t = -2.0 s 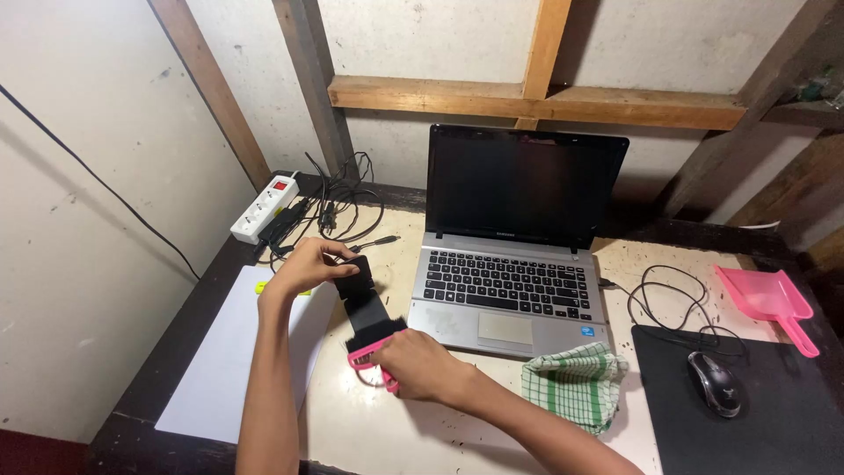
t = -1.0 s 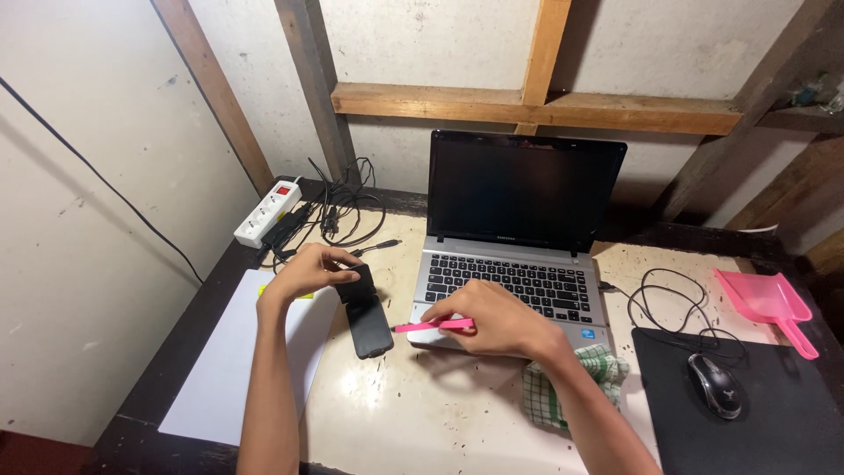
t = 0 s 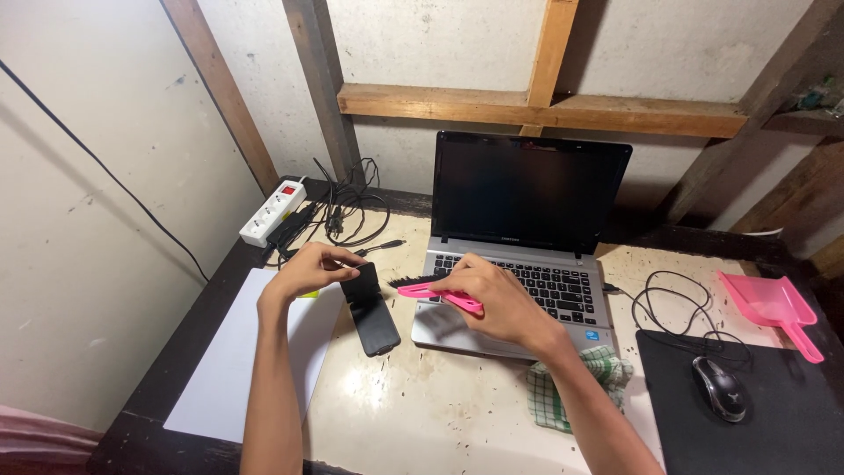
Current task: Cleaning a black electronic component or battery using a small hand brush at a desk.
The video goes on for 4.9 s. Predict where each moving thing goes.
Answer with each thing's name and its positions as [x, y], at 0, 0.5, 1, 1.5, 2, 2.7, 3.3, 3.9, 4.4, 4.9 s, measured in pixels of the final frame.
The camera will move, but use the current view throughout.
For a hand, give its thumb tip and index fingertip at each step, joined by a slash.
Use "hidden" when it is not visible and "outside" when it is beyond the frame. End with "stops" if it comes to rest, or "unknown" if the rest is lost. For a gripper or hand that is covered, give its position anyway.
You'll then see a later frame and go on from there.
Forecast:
pink hand brush with black bristles: [429, 288] [429, 283] [430, 280] [422, 268] [383, 281] [373, 321] [375, 286] [365, 297] [374, 312] [376, 297]
black folding phone stand: [369, 307] [367, 307] [367, 304] [367, 303] [366, 311] [358, 290] [364, 312] [360, 312] [357, 286] [368, 314]
left hand: [356, 280]/[362, 265] [353, 279]/[360, 265] [351, 275]/[359, 261] [346, 265]/[353, 256] [333, 268]/[341, 262] [339, 267]/[345, 260] [343, 276]/[348, 271] [340, 272]/[343, 274] [338, 267]/[342, 270] [346, 277]/[349, 276]
right hand: [450, 302]/[440, 292] [454, 295]/[439, 285] [453, 293]/[438, 284] [440, 283]/[426, 271] [397, 308]/[382, 294] [389, 343]/[373, 335] [389, 302]/[374, 299] [377, 319]/[364, 315] [389, 326]/[372, 326] [394, 311]/[382, 309]

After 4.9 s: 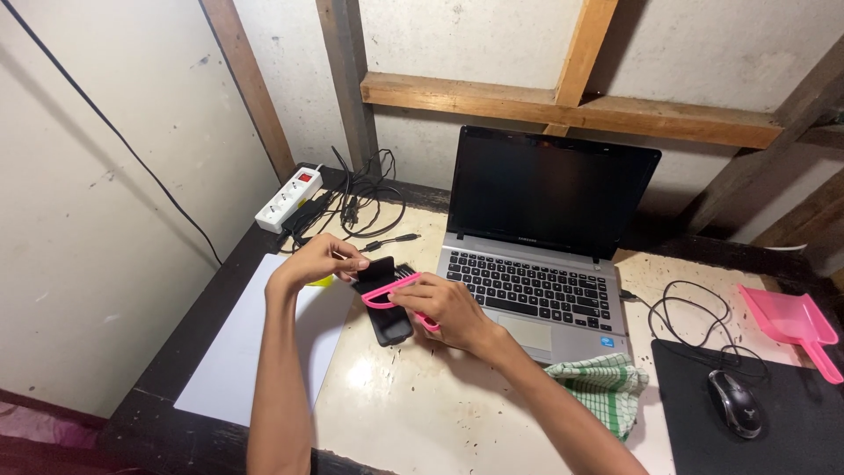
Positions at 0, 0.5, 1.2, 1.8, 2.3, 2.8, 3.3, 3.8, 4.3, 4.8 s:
pink hand brush with black bristles: [394, 290] [396, 276] [389, 298] [394, 310] [395, 290] [407, 268] [388, 295] [390, 322] [423, 292] [454, 251]
right hand: [412, 305]/[399, 302] [409, 297]/[390, 293] [396, 322]/[384, 317] [404, 324]/[389, 318] [406, 307]/[390, 303] [418, 293]/[402, 284] [394, 320]/[377, 311] [403, 345]/[383, 333] [427, 306]/[420, 296] [461, 263]/[458, 246]

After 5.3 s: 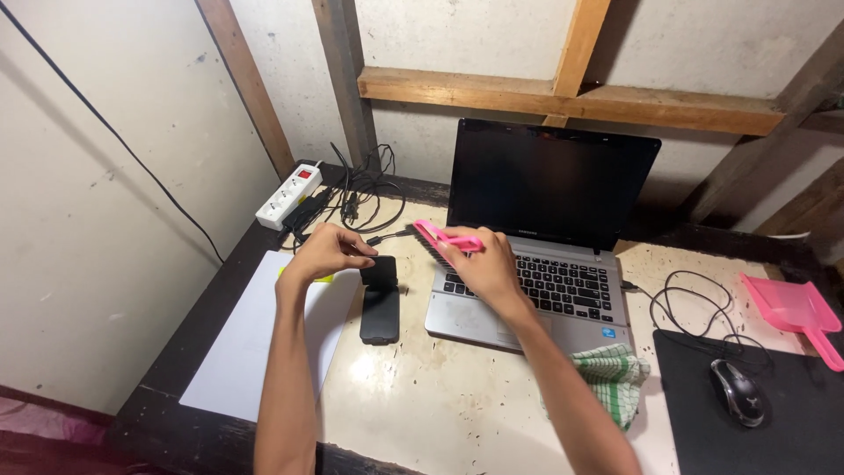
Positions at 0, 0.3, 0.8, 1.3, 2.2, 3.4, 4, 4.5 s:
pink hand brush with black bristles: [439, 241] [437, 242] [416, 261] [405, 256] [405, 260] [407, 271] [414, 246] [428, 241]
right hand: [446, 248]/[439, 235] [442, 238]/[442, 227] [423, 255]/[421, 249] [414, 240]/[412, 238] [415, 251]/[411, 245] [417, 262]/[413, 258] [426, 236]/[425, 228] [440, 230]/[437, 225]

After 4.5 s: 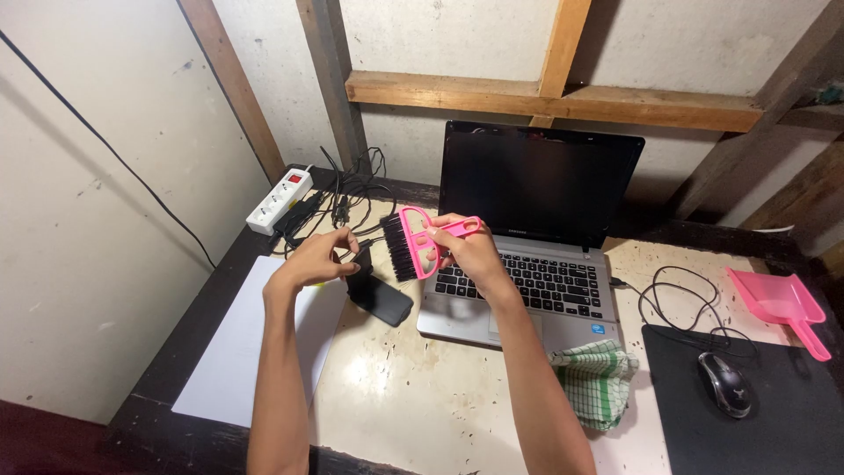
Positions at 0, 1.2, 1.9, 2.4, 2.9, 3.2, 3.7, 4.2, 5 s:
pink hand brush with black bristles: [418, 241] [436, 242] [424, 262] [422, 271] [410, 267] [411, 256] [416, 267] [403, 259] [410, 269]
black folding phone stand: [372, 289] [371, 270] [374, 274] stops
left hand: [355, 273]/[354, 256] [375, 269]/[366, 258] [382, 262]/[366, 256] [375, 279]/[368, 260] [373, 275]/[367, 259] stops
right hand: [429, 230]/[427, 225] [449, 230]/[446, 225] [434, 245]/[431, 240] [429, 257]/[425, 251] [422, 252]/[417, 248] [429, 244]/[423, 239] [423, 259]/[421, 253] [416, 250]/[411, 245] [415, 264]/[413, 255]

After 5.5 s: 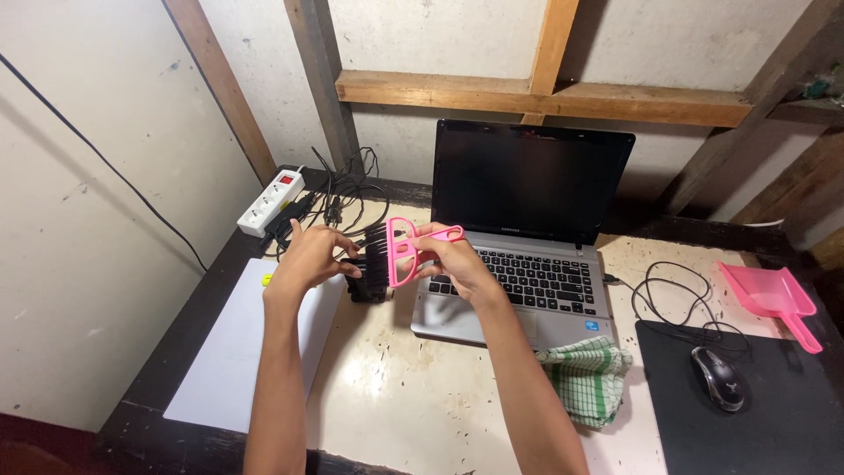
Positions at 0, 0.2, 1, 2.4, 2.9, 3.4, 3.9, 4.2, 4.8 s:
pink hand brush with black bristles: [398, 251] [399, 247] [397, 266] [407, 268] [395, 274] [407, 246] [403, 274] [398, 274] [405, 250]
right hand: [412, 241]/[409, 236] [414, 239]/[412, 233] [406, 259]/[403, 253] [412, 262]/[410, 254] [405, 265]/[399, 259] [425, 237]/[415, 230] [412, 265]/[403, 261] [407, 263]/[400, 261] [421, 240]/[413, 235]

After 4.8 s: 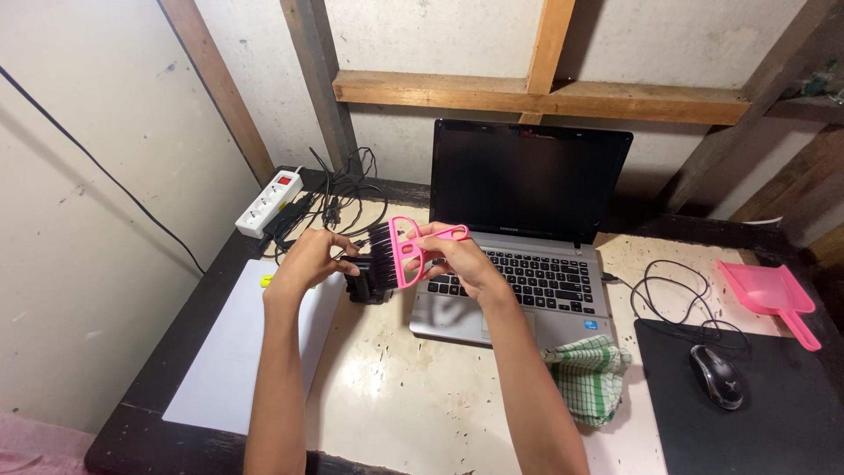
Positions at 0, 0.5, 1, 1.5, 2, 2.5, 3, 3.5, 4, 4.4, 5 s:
pink hand brush with black bristles: [402, 251] [404, 253] [403, 254] [414, 248] [396, 271] [419, 249] [416, 260] [393, 283] [390, 267] [410, 247] [429, 235]
right hand: [418, 240]/[410, 236] [419, 243]/[411, 240] [420, 242]/[410, 239] [429, 238]/[419, 234] [406, 261]/[401, 255] [433, 241]/[422, 232] [430, 255]/[418, 247] [405, 294]/[391, 283] [402, 275]/[387, 267] [426, 258]/[413, 246] [449, 229]/[436, 221]

